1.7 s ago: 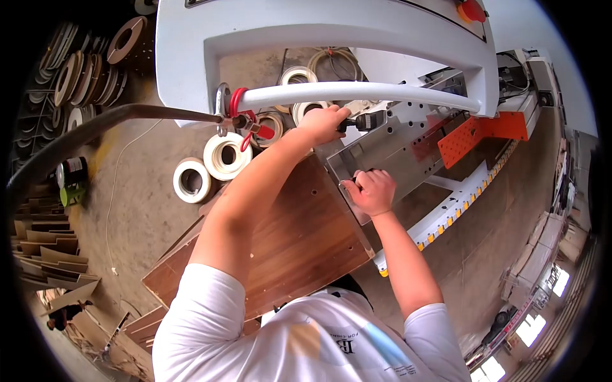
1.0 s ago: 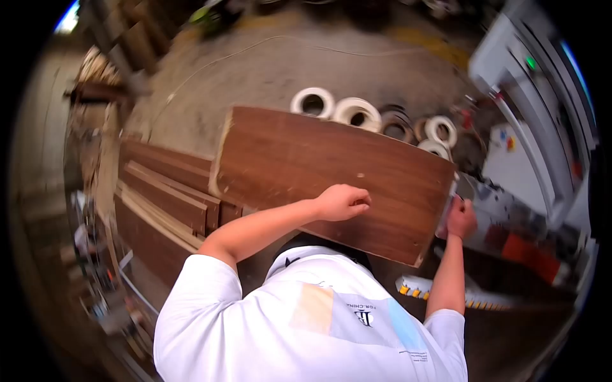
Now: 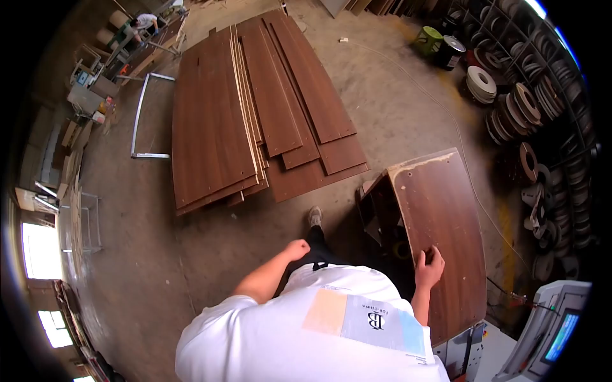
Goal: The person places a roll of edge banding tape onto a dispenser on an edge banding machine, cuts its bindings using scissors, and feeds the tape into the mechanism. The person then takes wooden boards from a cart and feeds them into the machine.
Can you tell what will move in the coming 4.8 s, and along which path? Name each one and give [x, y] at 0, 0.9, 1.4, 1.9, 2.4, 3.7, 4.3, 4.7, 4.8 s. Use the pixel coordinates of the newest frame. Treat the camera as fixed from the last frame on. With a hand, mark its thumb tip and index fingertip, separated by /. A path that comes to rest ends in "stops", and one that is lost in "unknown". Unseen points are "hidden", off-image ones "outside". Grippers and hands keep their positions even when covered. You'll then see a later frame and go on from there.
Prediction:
long narrow brown wooden board: [265, 88] [278, 119] [286, 125] [279, 107] [320, 131] [399, 211] [429, 272] [432, 291] [430, 292]
left hand: [308, 248]/[308, 248] [274, 152]/[268, 159] [281, 145]/[280, 150] [295, 165]/[296, 166] [364, 213]/[369, 218] [373, 153]/[372, 161] [417, 273]/[412, 275] [438, 298]/[436, 295] [438, 299]/[438, 294]
right hand: [424, 253]/[434, 248] [393, 211]/[419, 211] [392, 208]/[418, 209] [394, 208]/[418, 206] [383, 195]/[379, 198] [456, 315]/[445, 316] [435, 379]/outside outside outside

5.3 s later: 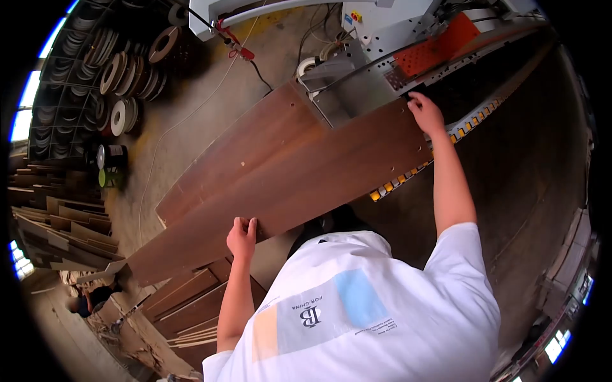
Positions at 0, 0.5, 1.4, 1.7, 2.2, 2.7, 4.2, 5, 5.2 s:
long narrow brown wooden board: [287, 187] [284, 193] [235, 236] [221, 240] [214, 246] [237, 265] [326, 265] [291, 196] [293, 187]
left hand: [254, 220]/[247, 226] [264, 242]/[250, 226] [229, 259]/[242, 256] [223, 259]/[236, 254] [212, 267]/[223, 254] [215, 281]/[223, 260] [274, 261]/[256, 260] [247, 242]/[239, 229] [259, 255]/[249, 236]
right hand: [410, 102]/[411, 98] [422, 125]/[423, 121] [428, 184]/[439, 181] [393, 185]/[404, 171] [312, 194]/[321, 185] [337, 242]/[350, 245] [422, 254]/[412, 249] [383, 177]/[380, 192] [384, 169]/[385, 185]

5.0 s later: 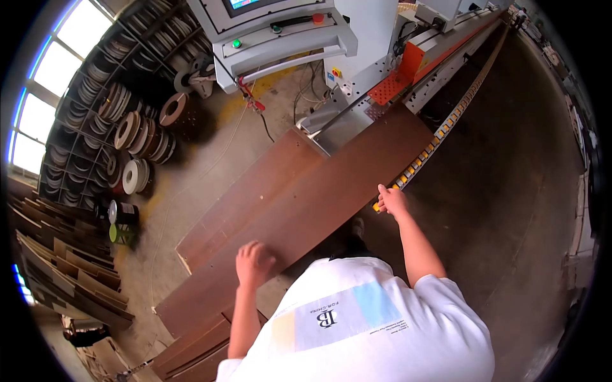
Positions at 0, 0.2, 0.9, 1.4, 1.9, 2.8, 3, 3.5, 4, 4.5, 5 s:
long narrow brown wooden board: [306, 212] [311, 194] [302, 149] [371, 128] [390, 129] [393, 103] [372, 91] [348, 97] [324, 137] [299, 144] [290, 149]
left hand: [270, 259]/[262, 246] [281, 274]/[272, 254] [280, 245]/[272, 224] [283, 243]/[277, 225] [298, 256]/[291, 254] [292, 248]/[289, 250] [294, 248]/[290, 250] [294, 247]/[292, 249] [295, 247]/[291, 250] [257, 267]/[250, 263] [249, 269]/[238, 258]
right hand: [378, 185]/[379, 200] [378, 179]/[382, 193] [368, 148]/[375, 162] [372, 147]/[375, 158] [373, 148]/[375, 157] [364, 152]/[362, 167] [364, 150]/[361, 161] [387, 130]/[383, 142] [390, 121]/[396, 135] [351, 165]/[361, 178] [341, 176]/[350, 189]

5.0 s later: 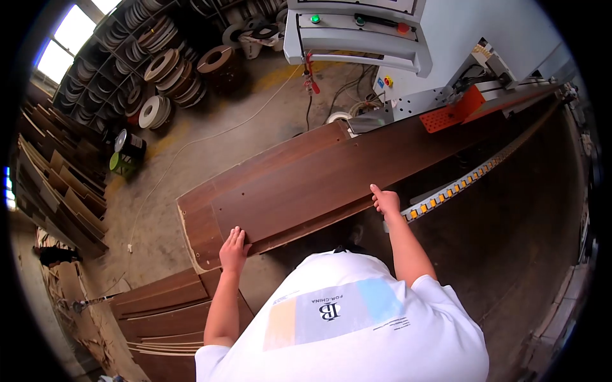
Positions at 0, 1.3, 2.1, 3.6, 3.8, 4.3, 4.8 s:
long narrow brown wooden board: [381, 159] [418, 143] [468, 129] [537, 125] stops
left hand: [249, 245]/[242, 231] [286, 223]/[287, 221] [288, 219]/[287, 219] [527, 350]/[509, 355] [524, 352]/[501, 353] [520, 279]/[510, 278] [379, 4]/outside
right hand: [372, 186]/[375, 201] [334, 202]/[336, 215] [395, 174]/[395, 187] [405, 200]/[403, 199] [420, 209]/[418, 209] [412, 275]/[410, 278] [400, 286]/[399, 289]

